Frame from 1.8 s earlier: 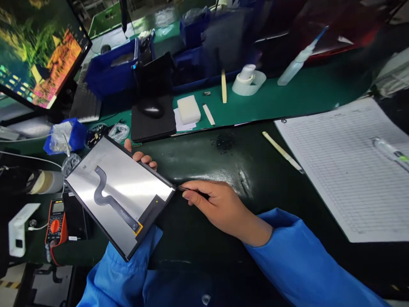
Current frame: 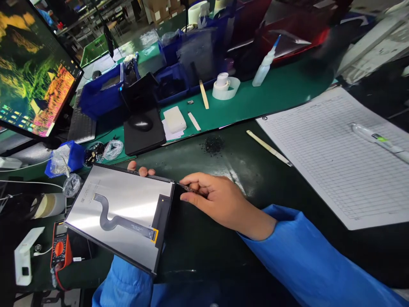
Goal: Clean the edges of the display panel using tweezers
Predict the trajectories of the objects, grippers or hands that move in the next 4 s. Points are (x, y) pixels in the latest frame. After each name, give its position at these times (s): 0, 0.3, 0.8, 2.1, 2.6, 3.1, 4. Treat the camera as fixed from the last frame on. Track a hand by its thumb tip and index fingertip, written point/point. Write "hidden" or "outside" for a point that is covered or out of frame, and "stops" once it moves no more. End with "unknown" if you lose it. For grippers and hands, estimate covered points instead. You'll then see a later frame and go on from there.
display panel with flex cable: (121, 215) (123, 217) (115, 248) (117, 230) stops
metal tweezers: (190, 188) (191, 188) (188, 211) (179, 195) stops
left hand: (118, 179)/(130, 170) (122, 178)/(132, 169) (106, 205)/(126, 193) (107, 200)/(122, 186) (106, 200)/(123, 187) (113, 195)/(123, 186) (113, 196)/(123, 186)
right hand: (183, 191)/(179, 190) (185, 186)/(178, 192) (181, 208)/(174, 212) (171, 196)/(168, 197) (172, 196)/(168, 197) (169, 199)/(169, 194) (170, 199)/(167, 201)

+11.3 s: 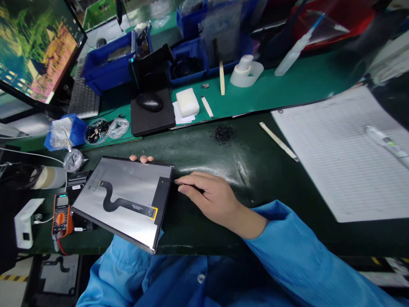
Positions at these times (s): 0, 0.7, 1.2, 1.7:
left hand: (121, 171)/(132, 163) (126, 168)/(137, 162) (128, 168)/(138, 162) (130, 169)/(140, 161)

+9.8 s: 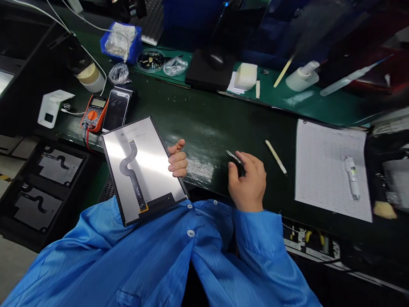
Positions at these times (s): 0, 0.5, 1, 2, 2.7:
display panel with flex cable: hidden (155, 175) (158, 192) (165, 200) (163, 205)
metal tweezers: (238, 160) (250, 167) stops
right hand: (229, 165)/(230, 156) (187, 212)/(184, 212) (185, 231)/(197, 237) (196, 213)/(195, 223) (195, 215)/(197, 226)

